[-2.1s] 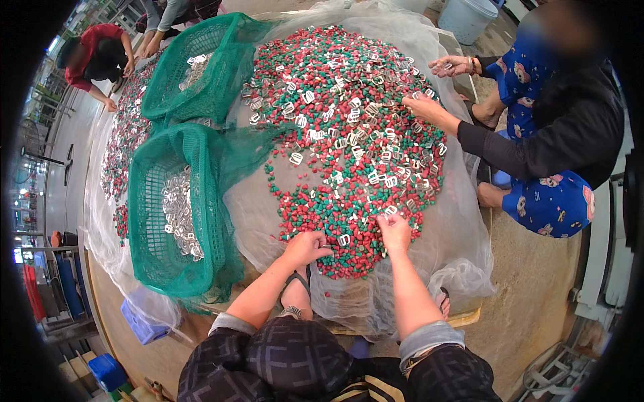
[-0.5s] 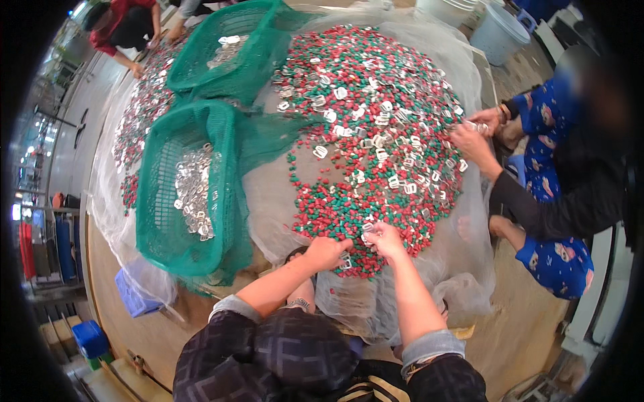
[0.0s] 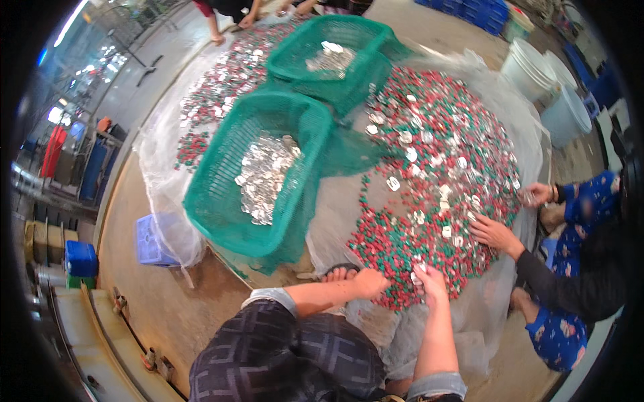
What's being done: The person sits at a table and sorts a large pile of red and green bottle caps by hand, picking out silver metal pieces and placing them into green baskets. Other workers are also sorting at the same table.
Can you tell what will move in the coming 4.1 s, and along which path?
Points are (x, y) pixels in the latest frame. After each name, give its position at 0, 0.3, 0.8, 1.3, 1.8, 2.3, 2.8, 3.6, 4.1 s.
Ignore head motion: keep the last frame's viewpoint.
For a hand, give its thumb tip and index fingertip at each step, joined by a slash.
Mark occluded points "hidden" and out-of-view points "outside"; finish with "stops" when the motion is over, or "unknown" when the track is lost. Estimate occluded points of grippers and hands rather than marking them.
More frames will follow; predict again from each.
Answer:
handful of silver buckles: (419, 273) (415, 275) (393, 271) (393, 263) (391, 270) (390, 274) (428, 278) (411, 275) (400, 272)
left hand: (378, 296)/(381, 288) (393, 286)/(389, 283) (391, 263)/(393, 260) (387, 248)/(394, 252) (399, 256)/(407, 261) (395, 263)/(397, 262) (283, 141)/(275, 135) (409, 285)/(428, 270) (401, 282)/(410, 268)
right hand: (416, 268)/(417, 272) (414, 267)/(415, 271) (408, 263)/(406, 269) (410, 261)/(407, 262) (407, 270)/(401, 269) (407, 269)/(400, 271) (454, 260)/(428, 255) (430, 258)/(413, 255) (420, 258)/(403, 260)

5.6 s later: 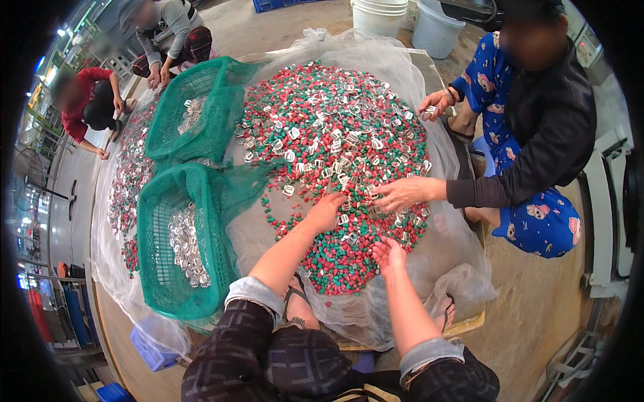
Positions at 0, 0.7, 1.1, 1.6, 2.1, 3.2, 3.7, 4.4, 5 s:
handful of silver buckles: hidden hidden hidden hidden hidden (361, 269) (353, 270) (342, 272) (359, 268)
left hand: (336, 220)/(343, 198) (345, 253)/(355, 243) (346, 258)/(346, 246) (346, 252)/(345, 246) (324, 246)/(323, 237) (304, 276)/(301, 266) (315, 259)/(314, 260) (335, 270)/(340, 261) (305, 274)/(295, 265)
right hand: (388, 239)/(382, 238) (365, 264)/(366, 257) (371, 258)/(376, 258) (370, 259)/(375, 259) (335, 284)/(338, 279) (356, 260)/(356, 259) (330, 265)/(328, 266) (351, 245)/(326, 256) (363, 247)/(344, 255)

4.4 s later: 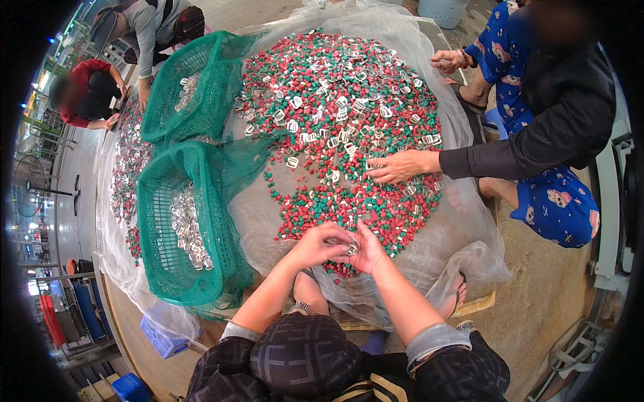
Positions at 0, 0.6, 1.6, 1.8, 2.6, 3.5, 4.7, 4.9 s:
handful of silver buckles: (351, 248) (369, 244) (364, 246) (363, 245) (374, 235) (375, 231) (398, 237) (401, 238)
left hand: (343, 248)/(349, 237) (312, 251)/(302, 241) (335, 231)/(331, 223) (347, 233)/(346, 225) (331, 196)/(330, 181) (333, 206)/(328, 196) (350, 199)/(346, 194) (358, 209)/(356, 201)
right hand: (360, 220)/(334, 231) (373, 222)/(353, 230) (353, 229)/(352, 230) (352, 229)/(353, 230) (374, 224)/(376, 229) (376, 222)/(378, 226) (397, 228)/(398, 222) (402, 220)/(398, 218)

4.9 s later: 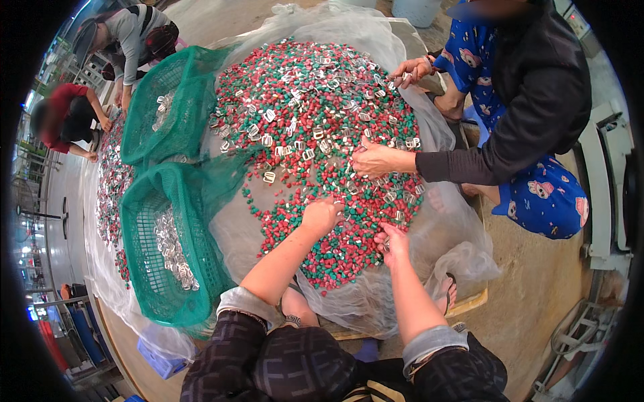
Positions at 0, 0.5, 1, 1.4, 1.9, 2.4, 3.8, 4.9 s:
handful of silver buckles: (385, 244) (375, 239) (373, 237) (373, 235) (370, 232) (366, 228) (363, 232) (348, 235)
left hand: (339, 219)/(337, 211) (344, 226)/(337, 213) (340, 222)/(339, 215) (339, 220)/(339, 214) (345, 223)/(339, 215) (334, 213)/(330, 212) (276, 196)/(267, 184) (310, 208)/(311, 199)
right hand: (385, 226)/(380, 225) (379, 222)/(369, 225) (377, 222)/(370, 225) (375, 220)/(369, 223) (372, 216)/(367, 219) (368, 214)/(360, 216) (363, 214)/(356, 222) (355, 212)/(336, 220)

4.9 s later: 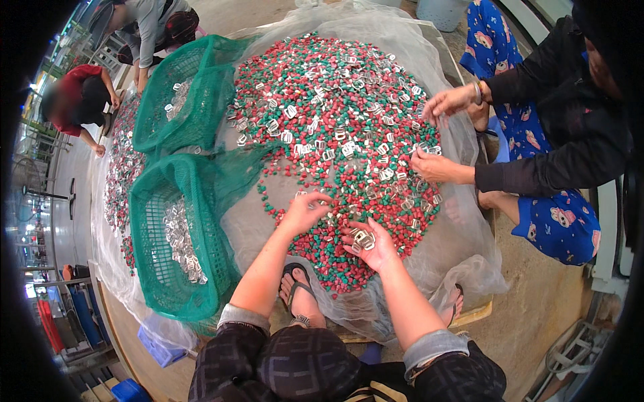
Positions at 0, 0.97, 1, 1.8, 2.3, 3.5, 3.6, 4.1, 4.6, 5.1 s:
handful of silver buckles: (363, 240) (374, 245) (372, 245) (374, 236) (314, 222) hidden hidden hidden hidden hidden
pile of red and green pieces mixed with buckles: (339, 153) (339, 153) (339, 153) (339, 153) (339, 153) (339, 153) (339, 153) (337, 143) stops
left hand: (327, 210)/(328, 201) (287, 200)/(293, 197) (285, 202)/(291, 200) (236, 125)/(243, 117) (303, 207)/(321, 205) (261, 187)/(262, 167) (252, 198)/(249, 186) (273, 122)/(257, 121) (283, 109)/(273, 108) (359, 195)/(360, 176)
right hand: (372, 218)/(352, 224) (371, 223)/(363, 233) (371, 224)/(363, 233) (378, 214)/(367, 223) (344, 214)/(330, 204) (420, 221)/(441, 216) (418, 227)/(439, 220) (413, 237)/(441, 225) unknown

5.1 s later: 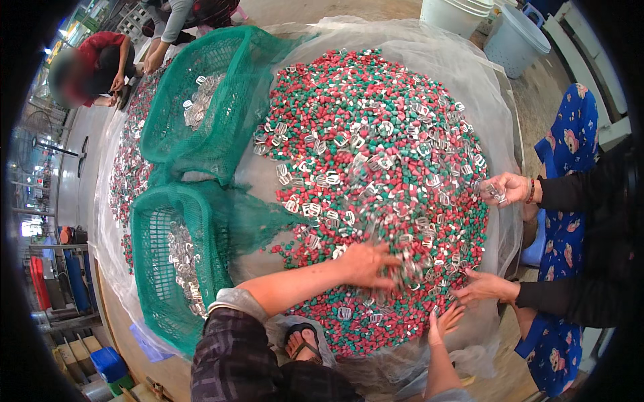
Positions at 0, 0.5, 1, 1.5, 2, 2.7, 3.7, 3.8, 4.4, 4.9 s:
left hand: (391, 280)/(397, 255) (365, 163)/(356, 144) (284, 136)/(267, 124) (329, 165)/(324, 149) (285, 118)/(271, 110) (277, 123)/(258, 115) (228, 176)/(224, 178) (209, 177)/(205, 175) (236, 178)/(231, 174) (248, 189)/(238, 184)

